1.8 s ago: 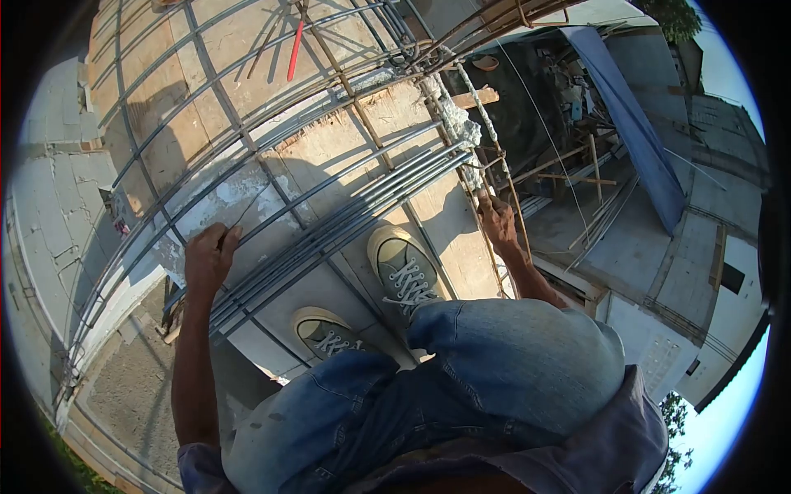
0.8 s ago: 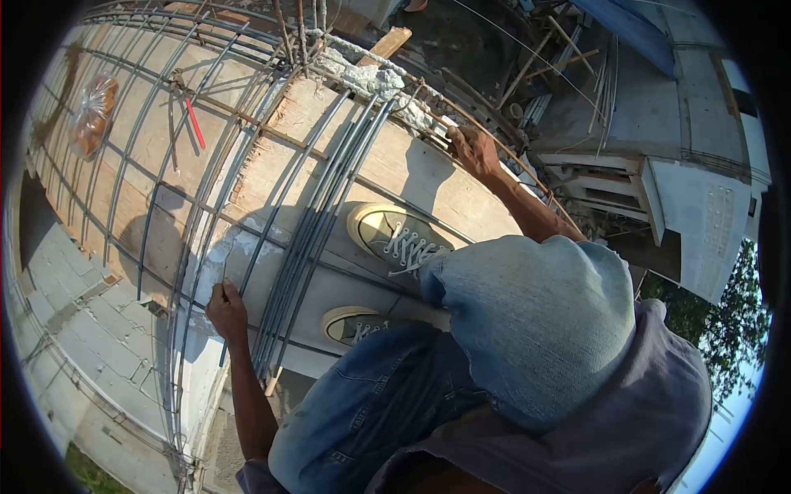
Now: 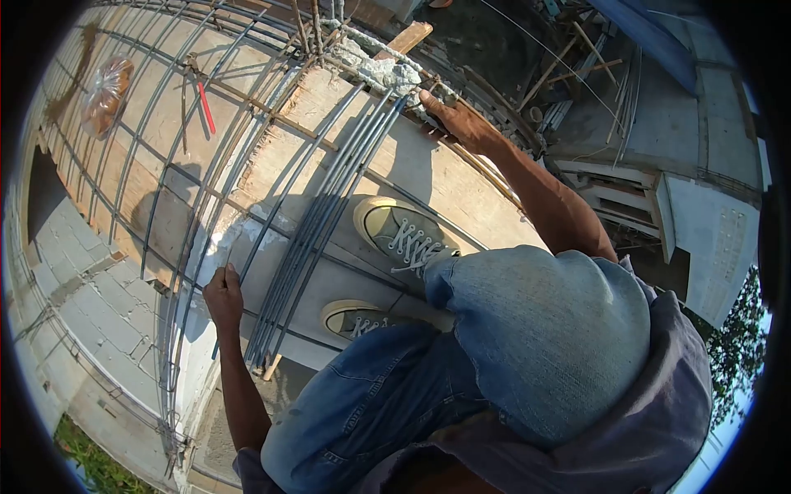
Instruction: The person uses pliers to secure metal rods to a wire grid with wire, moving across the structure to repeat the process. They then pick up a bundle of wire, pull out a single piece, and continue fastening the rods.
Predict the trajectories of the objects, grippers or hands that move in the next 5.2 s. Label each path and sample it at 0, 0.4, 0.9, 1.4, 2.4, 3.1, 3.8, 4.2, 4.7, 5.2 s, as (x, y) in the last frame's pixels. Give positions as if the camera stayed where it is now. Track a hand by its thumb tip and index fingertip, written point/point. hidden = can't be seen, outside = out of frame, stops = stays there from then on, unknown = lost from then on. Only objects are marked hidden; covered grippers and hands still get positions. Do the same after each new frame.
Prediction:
left hand: (228, 266)/(230, 282) (232, 263)/(233, 278) (230, 263)/(230, 278) (229, 267)/(229, 285) (232, 264)/(232, 273) (231, 264)/(234, 268) (233, 264)/(234, 267) (231, 263)/(232, 265) (231, 264)/(233, 273) (229, 264)/(234, 274)
right hand: (426, 93)/(422, 117) (426, 89)/(428, 117) (419, 85)/(416, 122) (413, 110)/(410, 124) (407, 81)/(415, 104) (403, 77)/(415, 106) (411, 74)/(420, 105) (396, 77)/(414, 104) (407, 110)/(427, 110) (456, 164)/(467, 143)

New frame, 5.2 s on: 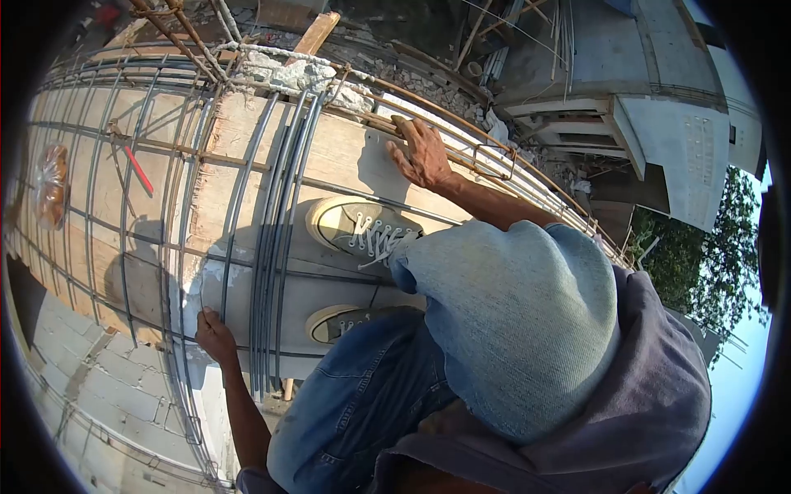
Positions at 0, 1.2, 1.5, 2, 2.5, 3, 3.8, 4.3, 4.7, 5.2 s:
thin piece of tie wire: (203, 294) (200, 299) (201, 296) (201, 293) (201, 295) (203, 296) (206, 278) (203, 278) (201, 282) (200, 275)
left hand: (206, 309)/(214, 316) (204, 311)/(212, 320) (205, 307)/(213, 315) (204, 309)/(210, 316) (203, 311)/(208, 318) (203, 310)/(207, 316) (206, 298)/(210, 300) stops
right hand: (390, 146)/(396, 121) (441, 79)/(432, 84) (444, 79)/(442, 84) (434, 70)/(439, 78) (431, 71)/(438, 83) (293, 84)/(288, 76) (286, 100)/(293, 93) (290, 92)/(300, 84) (288, 82)/(301, 78) (249, 152)/(237, 145)

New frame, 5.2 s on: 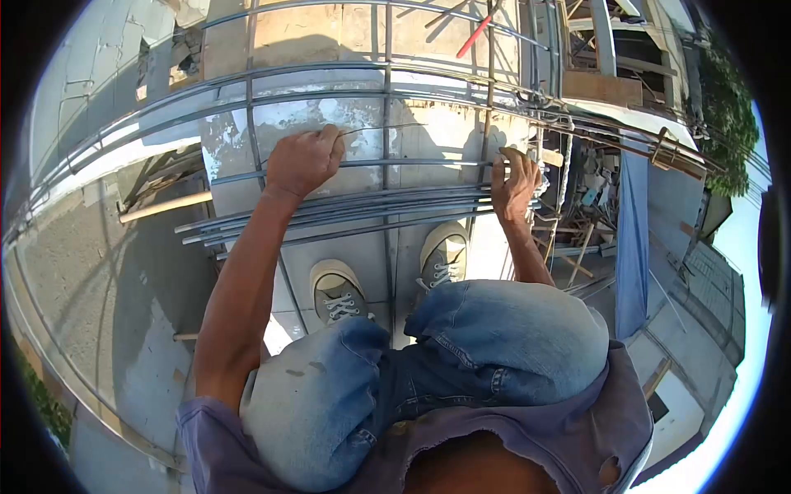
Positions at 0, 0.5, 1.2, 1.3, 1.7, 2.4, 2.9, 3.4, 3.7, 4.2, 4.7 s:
thin piece of tie wire: (371, 128) (372, 126) (369, 129) (368, 128) (359, 129) (363, 134) (370, 131) (360, 133) (358, 130) (356, 122) (321, 122)
left hand: (340, 138)/(331, 141) (342, 136)/(332, 140) (343, 137)/(332, 141) (342, 138)/(331, 142) (341, 139)/(332, 144) (341, 146)/(333, 147) (344, 141)/(332, 146) (337, 150)/(327, 153) (338, 162)/(329, 161) (336, 137)/(326, 141) (297, 150)/(299, 139)
right hand: (500, 164)/(505, 152) (423, 223)/(433, 187) (431, 210)/(442, 188) (450, 182)/(459, 170) (447, 124)/(450, 123) (473, 203)/(482, 187) (503, 177)/(514, 164) (515, 193)/(519, 184) (596, 124)/(590, 115) (395, 74)/(399, 58) (348, 107)/(339, 107)

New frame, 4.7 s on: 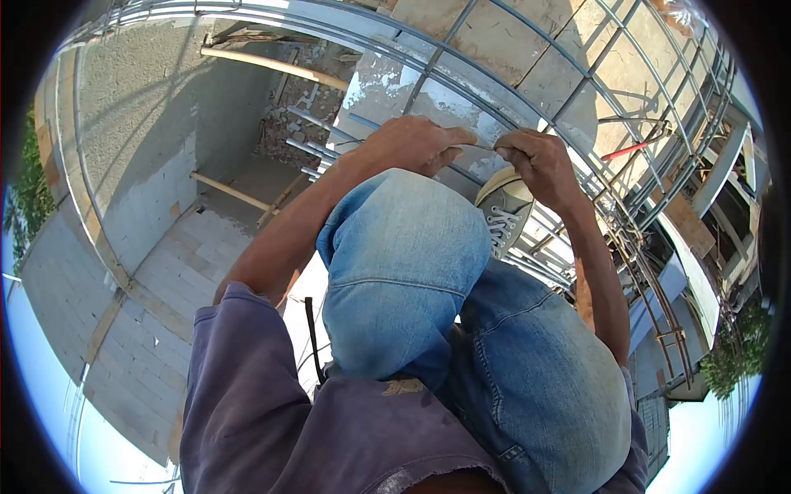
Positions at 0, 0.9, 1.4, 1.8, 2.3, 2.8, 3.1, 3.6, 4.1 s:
red-handled pliers: (634, 147) (634, 147) (634, 147) (634, 147) (634, 147) (634, 147) (634, 147) (634, 147) (665, 147)
thin piece of tie wire: (483, 147) (371, 136) (383, 138) (386, 142) (403, 135) (404, 150) (405, 159) (406, 175) (406, 175)
left hand: (452, 156)/(456, 143) (337, 146)/(344, 138) (358, 146)/(365, 139) (374, 154)/(375, 150) (388, 125)/(386, 124) (486, 120)/(494, 117) (375, 16)/(387, 13) (367, 140)/(372, 139) (377, 127)/(387, 130)
right hand: (510, 151)/(503, 146) (416, 136)/(412, 123) (415, 132)/(412, 126) (413, 138)/(413, 133) (402, 145)/(404, 139) (373, 155)/(366, 146) (393, 142)/(394, 127) (634, 147)/(647, 158) (642, 158)/(649, 152)

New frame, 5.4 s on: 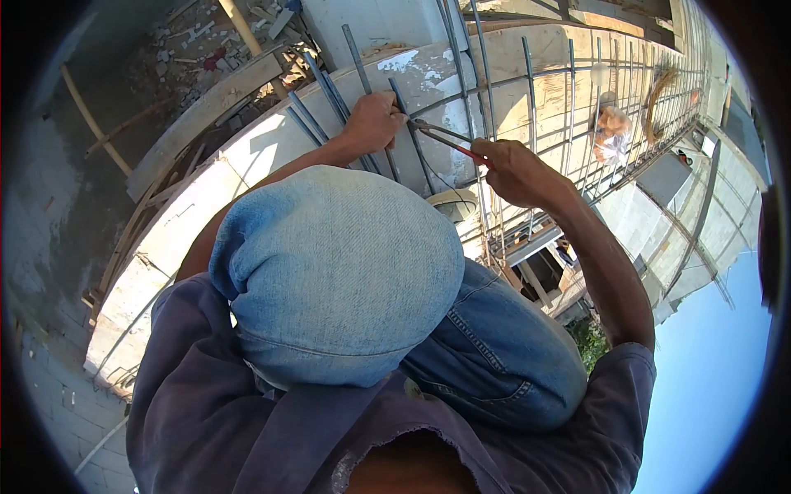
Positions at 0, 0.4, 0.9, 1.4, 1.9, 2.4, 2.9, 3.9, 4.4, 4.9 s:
red-handled pliers: (454, 142) (449, 136) (464, 151) (489, 149) (493, 153) (488, 149) (498, 154) (498, 144) (481, 143) (487, 221)
left hand: (402, 118)/(399, 117) (407, 116)/(400, 119) (444, 156)/(448, 116) (484, 143)/(486, 133) (480, 166)/(470, 156) (480, 172)/(477, 156) (478, 179)/(478, 156) (503, 165)/(468, 147) (507, 122)/(477, 144) (491, 145)/(473, 142)
right hand: (495, 171)/(480, 159) (481, 148)/(480, 140) (478, 173)/(493, 183) (505, 163)/(509, 140) (498, 178)/(512, 176) (491, 170)/(504, 181) (498, 169)/(507, 179) (493, 171)/(507, 174) (500, 168)/(509, 171) (486, 268)/(500, 259)

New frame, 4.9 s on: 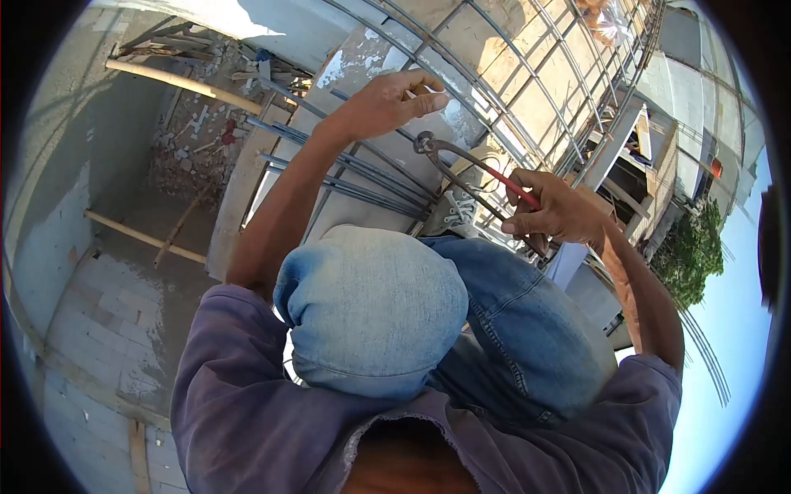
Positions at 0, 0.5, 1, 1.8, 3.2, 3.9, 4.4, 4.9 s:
red-handled pliers: (483, 180) (473, 254) (462, 196) (429, 247) (436, 252) stops
thin piece of tie wire: hidden hidden (464, 168) (427, 212) (446, 187) (458, 178) (458, 178) (466, 183)
left hand: (445, 98)/(436, 103) (423, 113)/(426, 104) (455, 164)/(461, 153) (422, 212)/(413, 223) (426, 189)/(417, 186) (443, 181)/(438, 183) stops
right hand: (504, 233)/(523, 213) (471, 305)/(489, 291) (459, 224)/(460, 226) (443, 257)/(453, 241) (505, 181)/(506, 171) (475, 177)/(472, 171) (478, 168)/(477, 164) (476, 182)/(479, 179)

